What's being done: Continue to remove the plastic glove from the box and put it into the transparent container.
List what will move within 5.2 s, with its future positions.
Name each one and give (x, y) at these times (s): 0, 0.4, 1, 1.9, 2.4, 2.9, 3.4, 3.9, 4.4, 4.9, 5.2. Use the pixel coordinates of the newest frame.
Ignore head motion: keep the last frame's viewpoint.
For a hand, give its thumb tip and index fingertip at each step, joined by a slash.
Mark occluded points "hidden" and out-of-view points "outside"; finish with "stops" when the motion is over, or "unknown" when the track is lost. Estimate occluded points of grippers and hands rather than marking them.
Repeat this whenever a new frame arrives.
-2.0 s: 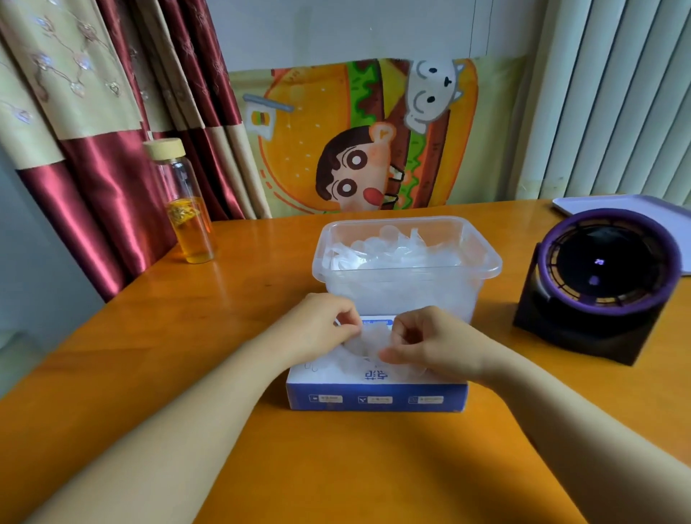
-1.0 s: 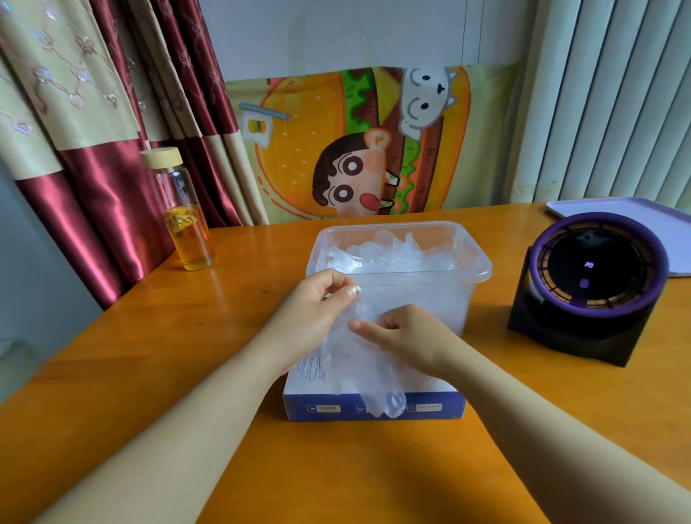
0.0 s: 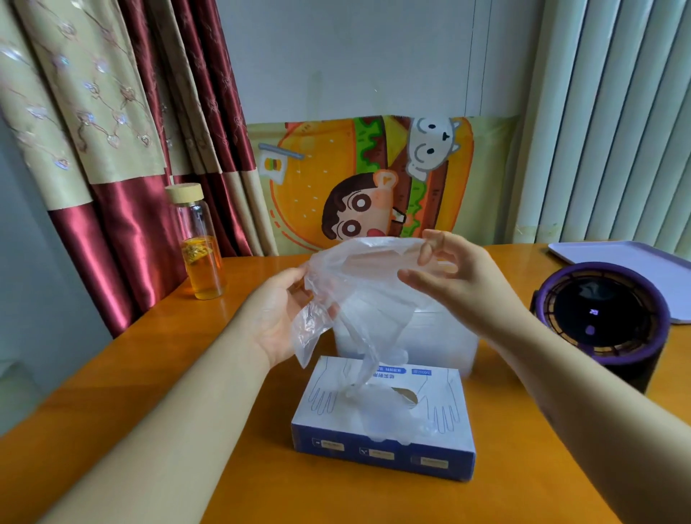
clear plastic glove: (362, 292) (347, 299) (361, 282) (402, 309) (397, 305) hidden hidden hidden hidden hidden hidden
clear plastic glove: (378, 411) (378, 411) (378, 411) (378, 411) (378, 411) (378, 411) (377, 378) (375, 357) (338, 317) (348, 242) (374, 251)
left hand: (313, 266)/(330, 264) (302, 283)/(323, 284) (286, 227)/(295, 221) (371, 330)/(389, 312) (374, 319)/(375, 313) (370, 400)/(390, 361) (374, 330)/(382, 355) (372, 284)/(384, 303) (296, 221)/(321, 237) (295, 148)/(318, 165) (308, 224)/(323, 228)
right hand: (396, 271)/(417, 267) (369, 268)/(340, 239) (398, 257)/(362, 225) (428, 327)/(406, 293) (420, 321)/(410, 312) (395, 372)/(376, 345) (386, 402)/(380, 362) (367, 394)/(381, 373) (380, 367)/(381, 354) (372, 274)/(394, 191) (417, 208)/(414, 229)

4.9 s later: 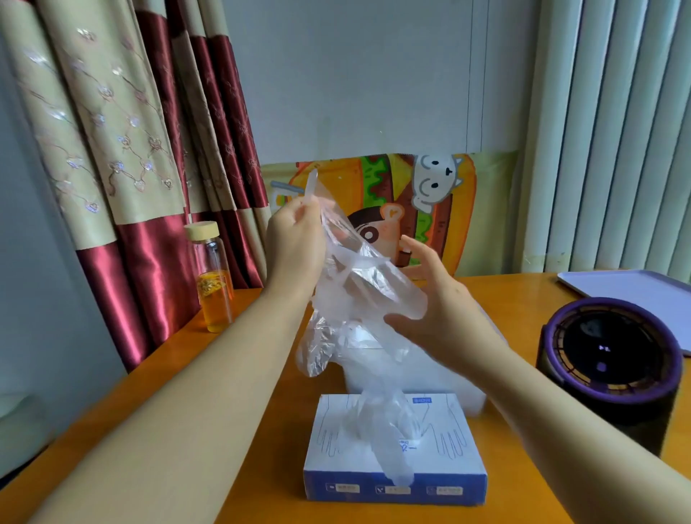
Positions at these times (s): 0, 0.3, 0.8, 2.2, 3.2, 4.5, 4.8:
clear plastic glove: (356, 281) (382, 288) (416, 335) hidden hidden hidden hidden
clear plastic glove: (383, 427) (383, 427) (383, 427) (381, 429) (377, 321) (377, 296) (404, 323)
left hand: (306, 197)/(327, 210) (319, 263)/(332, 266) (398, 346)/(405, 325) (382, 392)/(394, 380) (323, 270)/(341, 278) (279, 288)/(280, 265) (375, 338)/(390, 321)
right hand: (380, 313)/(399, 234) (421, 248)/(419, 267) (423, 303)/(423, 278) (412, 433)/(404, 400) (391, 362)/(401, 342) (404, 298)/(386, 242) (439, 342)/(419, 295)

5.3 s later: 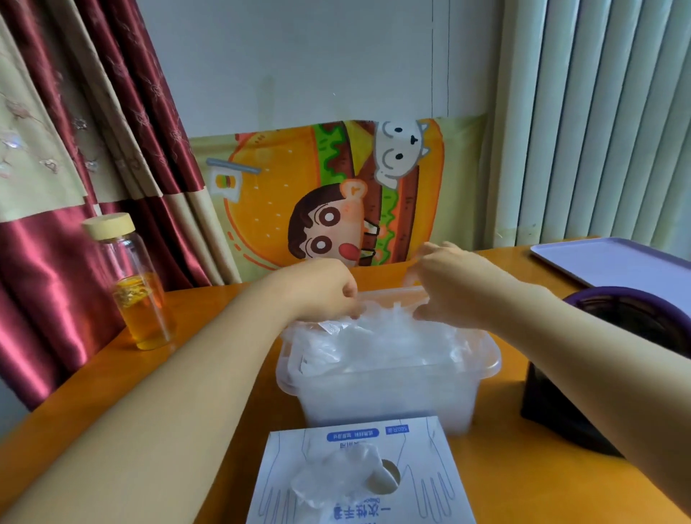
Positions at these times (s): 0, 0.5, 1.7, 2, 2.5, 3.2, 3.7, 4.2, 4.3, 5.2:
clear plastic glove: (337, 475) (337, 475) (316, 459) (311, 461) (300, 398) (312, 316) (347, 310) (377, 335) (380, 336) (375, 344)
left hand: (368, 306)/(357, 321) (336, 366)/(335, 365) (333, 407)/(327, 427) (332, 382)/(317, 411) (232, 291)/(248, 320) (226, 255)/(254, 258) (239, 295)/(248, 308) (360, 359)/(355, 327) (364, 354)/(356, 331) (342, 372)/(333, 375)
right hand: (406, 311)/(397, 278) (409, 367)/(406, 343) (330, 500)/(362, 481) (321, 447)/(371, 477) (350, 457)/(354, 445) (355, 329)/(374, 317) (366, 278)/(339, 219) (407, 324)/(394, 270) (416, 325)/(396, 274) (401, 367)/(388, 333)

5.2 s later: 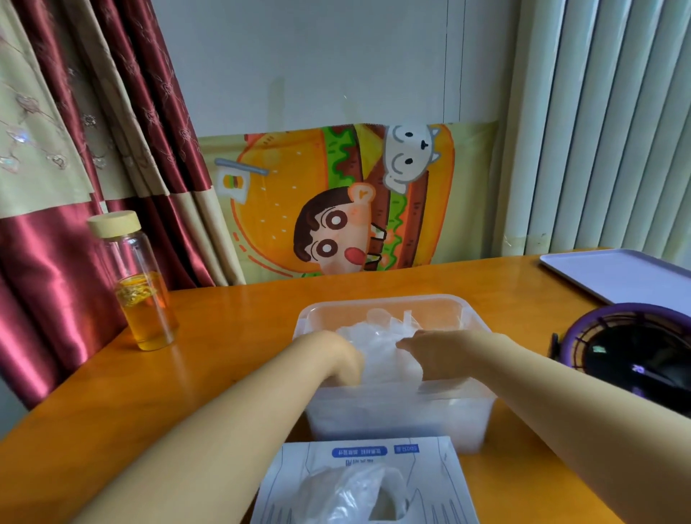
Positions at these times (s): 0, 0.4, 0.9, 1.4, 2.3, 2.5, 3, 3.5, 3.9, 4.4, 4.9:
clear plastic glove: (343, 495) (343, 495) (329, 474) (325, 418) (317, 324) (314, 322) (334, 319) (363, 293) (372, 298) (365, 305) (390, 322)
left hand: (349, 383)/(339, 385) (387, 434)/(379, 380) (355, 399)/(333, 431) (321, 327)/(308, 370) (233, 263)/(263, 254) (232, 267)/(260, 261) (259, 289)/(277, 295) (408, 366)/(403, 280) (372, 326)/(373, 322) (328, 325)/(325, 331) (366, 318)/(362, 251)
right hand: (410, 379)/(396, 343) (383, 360)/(376, 349) outside/(326, 391) (359, 406)/(369, 337) outside (374, 419)/(384, 400) (395, 323)/(375, 290) (373, 311)/(369, 266) (382, 300)/(382, 257) (404, 298)/(404, 258) (376, 326)/(333, 243)

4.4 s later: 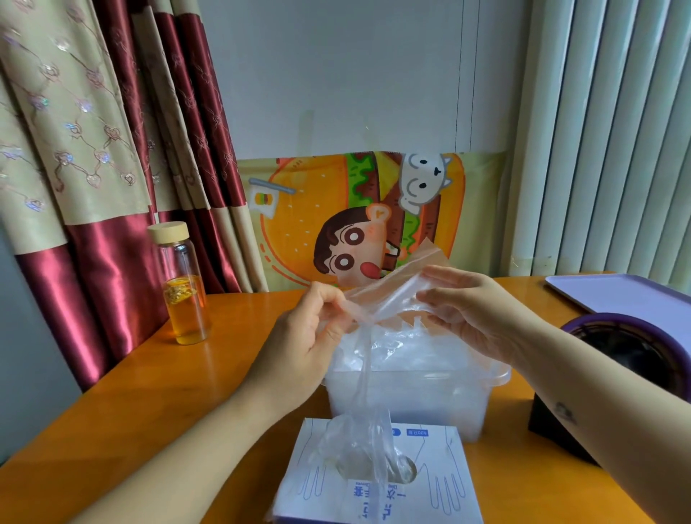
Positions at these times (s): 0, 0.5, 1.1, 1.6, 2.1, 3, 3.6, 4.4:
clear plastic glove: (383, 303) (403, 316) (349, 290) (371, 320) (403, 350) (400, 356) hidden hidden
clear plastic glove: (356, 446) (356, 446) (356, 446) (356, 446) (356, 446) (356, 446) (346, 496) (341, 387)
left hand: (358, 310)/(354, 315) (384, 311)/(382, 259) (313, 261)/(314, 265) (346, 268)/(355, 254) (398, 385)/(385, 341) (384, 363)/(374, 354) (386, 454)/(410, 393) (339, 346)/(347, 371)
right hand: (414, 298)/(415, 268) (393, 314)/(361, 252) (390, 281)/(366, 213) (410, 329)/(409, 272) (410, 344)/(405, 308) (421, 370)/(412, 340) (404, 518)/(393, 435) (391, 349)/(405, 303)

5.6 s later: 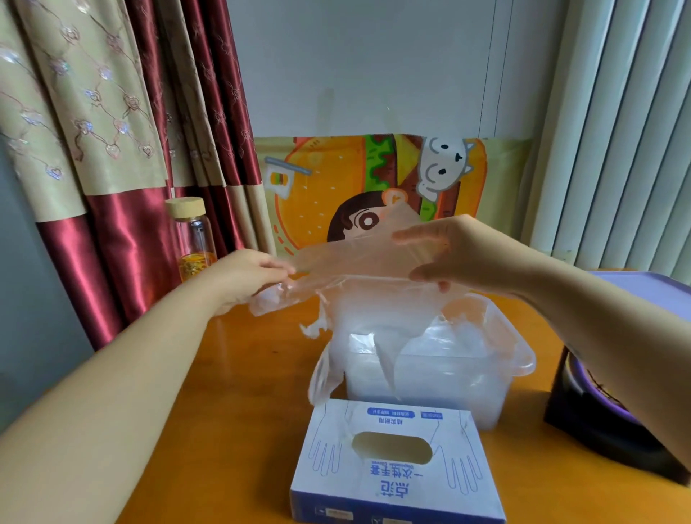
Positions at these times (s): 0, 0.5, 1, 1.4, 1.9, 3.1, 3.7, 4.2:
blue and white glove box: (394, 465) (394, 465) (394, 465) (394, 465) (394, 465) (394, 465) (394, 465) (398, 429)
transparent plastic container: (430, 362) (430, 362) (430, 362) (430, 362) (430, 362) (430, 362) (430, 362) (401, 335)
clear plastic glove: (362, 290) (383, 247) (392, 257) (398, 262) (401, 311) (383, 332) (382, 322) (382, 322)
left hand: (286, 274)/(298, 272) (389, 281)/(373, 225) (338, 255)/(340, 253) (360, 283)/(373, 260) (324, 247)/(330, 234) (382, 350)/(375, 337) (376, 405)/(378, 335) (374, 370)/(385, 320)
right hand: (406, 275)/(384, 231) (385, 252)/(392, 216) (415, 235)/(403, 192) (429, 235)/(396, 187) (456, 321)/(439, 280) (416, 372)/(396, 334) (391, 424)/(384, 332) (415, 469)/(395, 403)

